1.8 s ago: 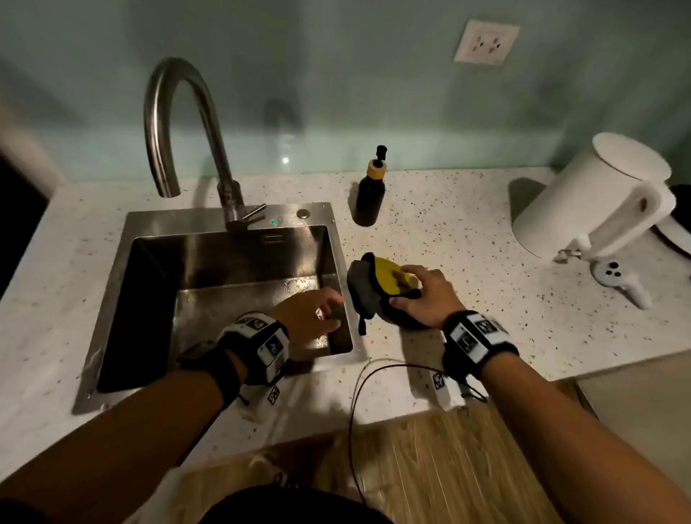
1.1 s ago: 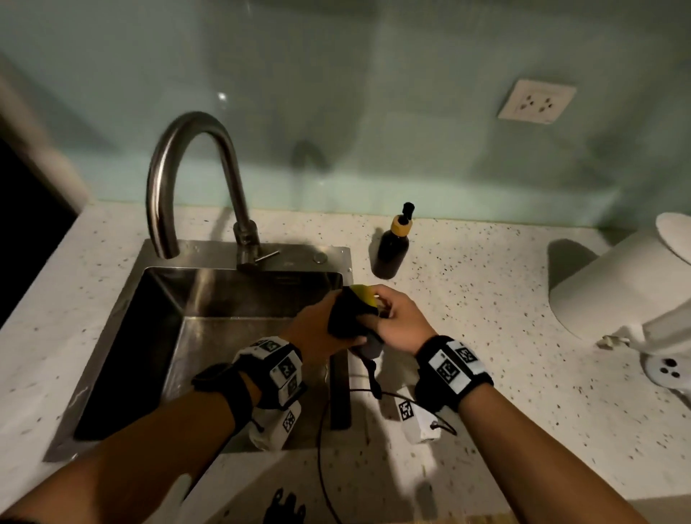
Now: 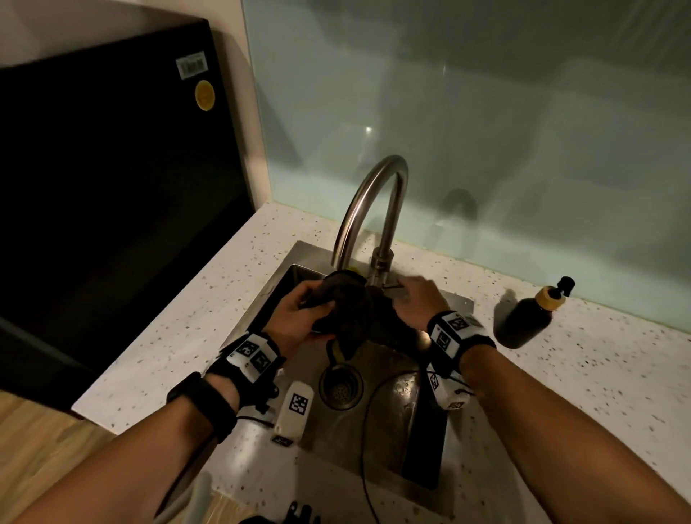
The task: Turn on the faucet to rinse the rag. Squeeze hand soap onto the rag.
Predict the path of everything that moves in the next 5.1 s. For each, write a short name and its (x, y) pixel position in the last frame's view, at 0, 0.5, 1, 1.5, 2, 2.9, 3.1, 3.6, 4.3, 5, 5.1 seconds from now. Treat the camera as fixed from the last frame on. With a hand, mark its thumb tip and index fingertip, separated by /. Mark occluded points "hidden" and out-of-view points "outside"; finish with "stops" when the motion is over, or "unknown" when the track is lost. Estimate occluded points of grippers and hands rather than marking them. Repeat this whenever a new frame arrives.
gray and yellow rag: (345, 309) (337, 316) (332, 318) (330, 328) (337, 316) (325, 315) (314, 319) (344, 335) (451, 353) (444, 324) (444, 325)
dark soap pump bottle: (531, 318) (531, 318) (531, 318) (531, 318) (531, 318) (531, 318) (531, 318) (531, 318) (531, 319) (498, 318) (495, 319)
left hand: (333, 305)/(332, 290) (325, 311)/(326, 295) (323, 319)/(322, 299) (325, 336)/(328, 312) (325, 317)/(328, 297) (320, 320)/(320, 301) (313, 317)/(311, 301) (344, 338)/(345, 321) (461, 358)/(446, 332) (447, 321)/(439, 305) (448, 323)/(439, 305)
right hand: (398, 294)/(394, 281) (403, 291)/(395, 293) (341, 311)/(331, 307) (338, 340)/(330, 310) (330, 327)/(342, 312) (349, 323)/(353, 304) (386, 302)/(386, 298) (408, 303)/(405, 303) (518, 320)/(540, 297) (484, 333)/(514, 258) (479, 335)/(494, 260)

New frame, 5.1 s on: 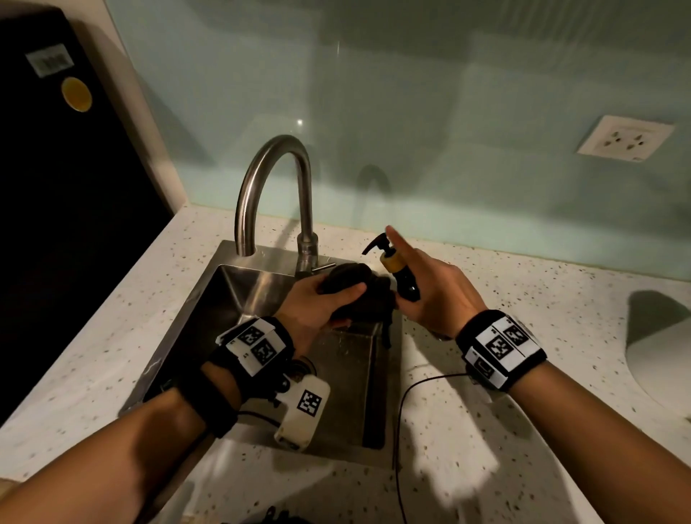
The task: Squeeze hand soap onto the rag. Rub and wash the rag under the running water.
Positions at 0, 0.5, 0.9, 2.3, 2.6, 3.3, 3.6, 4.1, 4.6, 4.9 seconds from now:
gray and yellow rag: (361, 293) (356, 288) (352, 284) (353, 277) (355, 278) (311, 299) (293, 301) (311, 312) (301, 306) (289, 308)
dark soap pump bottle: (404, 278) (391, 279) (390, 276) (393, 268) (395, 266) (447, 292) stops
left hand: (361, 290)/(355, 275) (357, 283)/(349, 272) (356, 282)/(344, 269) (356, 277)/(346, 263) (357, 277)/(346, 264) (313, 299)/(306, 279) (298, 307)/(293, 280) (310, 302)/(305, 293) (288, 292)/(292, 292) (286, 304)/(282, 293)
right hand: (393, 296)/(391, 223) (384, 298)/(367, 231) (388, 291)/(365, 232) (394, 281)/(372, 232) (395, 278)/(372, 222) (426, 279)/(465, 266) (449, 286)/(495, 273) (311, 291)/(318, 292) (310, 314)/(303, 291) (287, 328)/(284, 286)

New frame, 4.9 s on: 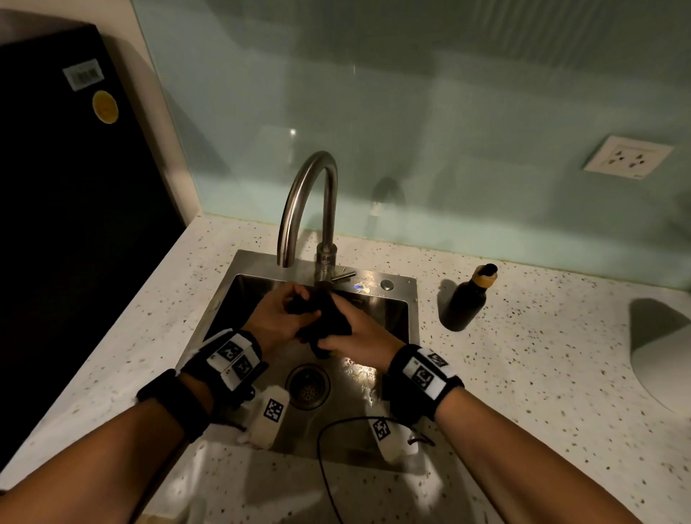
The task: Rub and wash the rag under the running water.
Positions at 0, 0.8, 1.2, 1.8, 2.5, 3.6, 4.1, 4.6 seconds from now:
gray and yellow rag: (321, 318) (327, 313) (327, 303) (332, 309) (327, 301) (317, 296) (322, 290) (326, 301)
left hand: (318, 313)/(314, 303) (319, 302)/(312, 294) (349, 307)/(328, 285) (333, 291)/(332, 279) (316, 283)/(331, 278) (317, 282)/(320, 274) (322, 285)/(320, 274) (322, 273)/(321, 262)
right hand: (319, 337)/(315, 295) (326, 342)/(325, 291) (329, 319)/(331, 301) (328, 319)/(330, 289) (323, 304)/(342, 294) (308, 318)/(318, 279) (319, 296)/(329, 276) (341, 273)/(340, 285)

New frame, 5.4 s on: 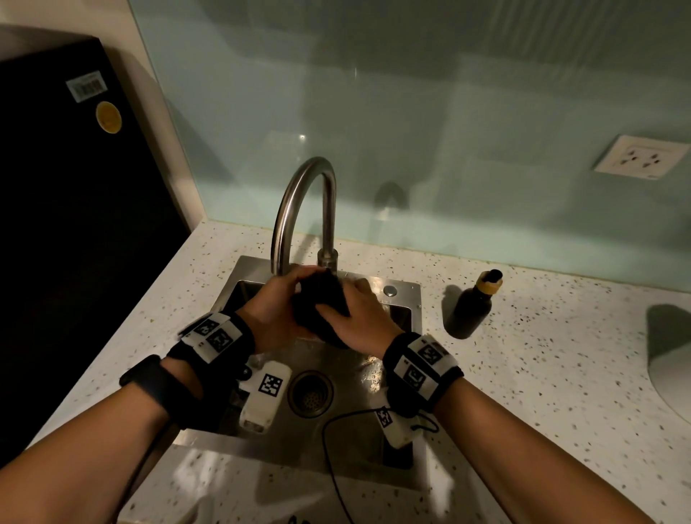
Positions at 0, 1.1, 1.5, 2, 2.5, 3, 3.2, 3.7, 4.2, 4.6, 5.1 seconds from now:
gray and yellow rag: (321, 306) (315, 299) (322, 301) (325, 310) (323, 294) (320, 301) (327, 288) (317, 290) (316, 288) (304, 304) (303, 314)
left hand: (319, 268)/(339, 275) (317, 296)/(317, 282) (336, 303)/(330, 277) (321, 279)/(312, 293) (337, 286)/(339, 275) (319, 285)/(327, 274) (332, 315)/(333, 264) (312, 278)/(327, 276) (307, 277)/(314, 290) (308, 276)/(321, 281) (310, 295)/(306, 280)
right hand: (314, 306)/(322, 281) (312, 322)/(332, 272) (316, 319)/(321, 280) (303, 340)/(319, 280) (314, 322)/(320, 271) (327, 304)/(320, 286) (333, 280)/(328, 279) (316, 307)/(318, 276) (313, 295)/(320, 259) (298, 304)/(301, 292) (294, 320)/(300, 298)

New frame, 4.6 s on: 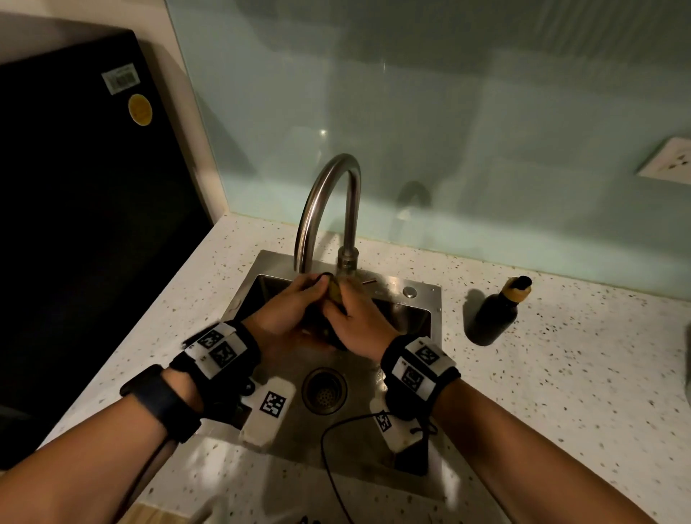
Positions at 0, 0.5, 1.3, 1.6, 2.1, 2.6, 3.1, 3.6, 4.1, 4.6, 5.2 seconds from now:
gray and yellow rag: (324, 303) (323, 312) (322, 301) (318, 302) (327, 294) (326, 295) (327, 290) (325, 294) (305, 300) (317, 317) (313, 315)
left hand: (330, 275)/(342, 281) (331, 294)/(327, 279) (331, 292)/(328, 273) (318, 286)/(320, 288) (326, 273)/(339, 270) (315, 281)/(328, 274) (315, 275)/(329, 278) (332, 280)/(335, 272) (308, 273)/(310, 276) (315, 285)/(321, 288) (302, 285)/(316, 296)
right hand: (318, 302)/(322, 290) (313, 318)/(320, 297) (324, 309)/(333, 302) (318, 311)/(320, 264) (323, 299)/(343, 287) (325, 302)/(326, 281) (306, 316)/(330, 250) (326, 306)/(341, 289) (342, 310)/(349, 289) (368, 293)/(365, 294) (357, 287)/(354, 281)

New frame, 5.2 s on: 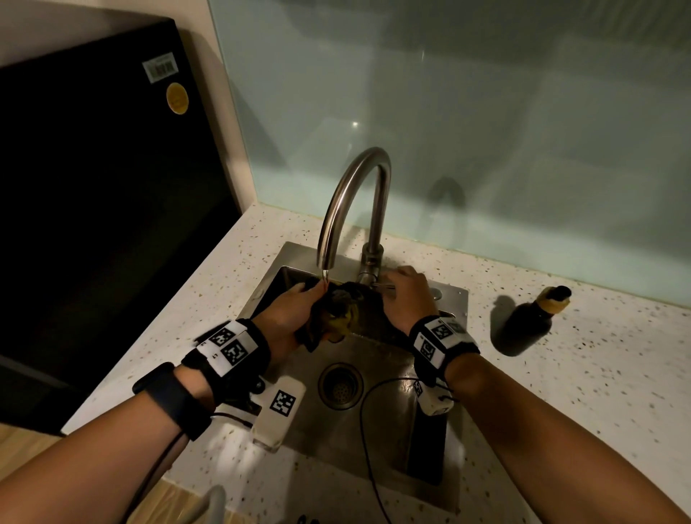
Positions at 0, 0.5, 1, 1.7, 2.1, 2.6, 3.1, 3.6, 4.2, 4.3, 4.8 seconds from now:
gray and yellow rag: (334, 312) (327, 308) (326, 321) (333, 310) (331, 301) (339, 304) (338, 289) (337, 292) (333, 295) (330, 294) (344, 293)
left hand: (324, 281)/(338, 293) (335, 295)/(327, 285) (330, 298)/(326, 285) (325, 298)/(328, 289) (348, 294)/(337, 275) (345, 283)/(351, 288) (331, 272)/(342, 280) (327, 271)/(342, 270) (331, 287)/(332, 275) (320, 285)/(328, 276) (352, 285)/(337, 271)
right hand: (380, 286)/(377, 279) (328, 314)/(323, 294) (320, 332)/(321, 296) (317, 330)/(331, 289) (326, 320)/(330, 285) (332, 321)/(339, 277) (342, 305)/(345, 273) (323, 311)/(334, 265) (329, 317)/(331, 276) (332, 311)/(341, 262) (348, 301)/(344, 284)

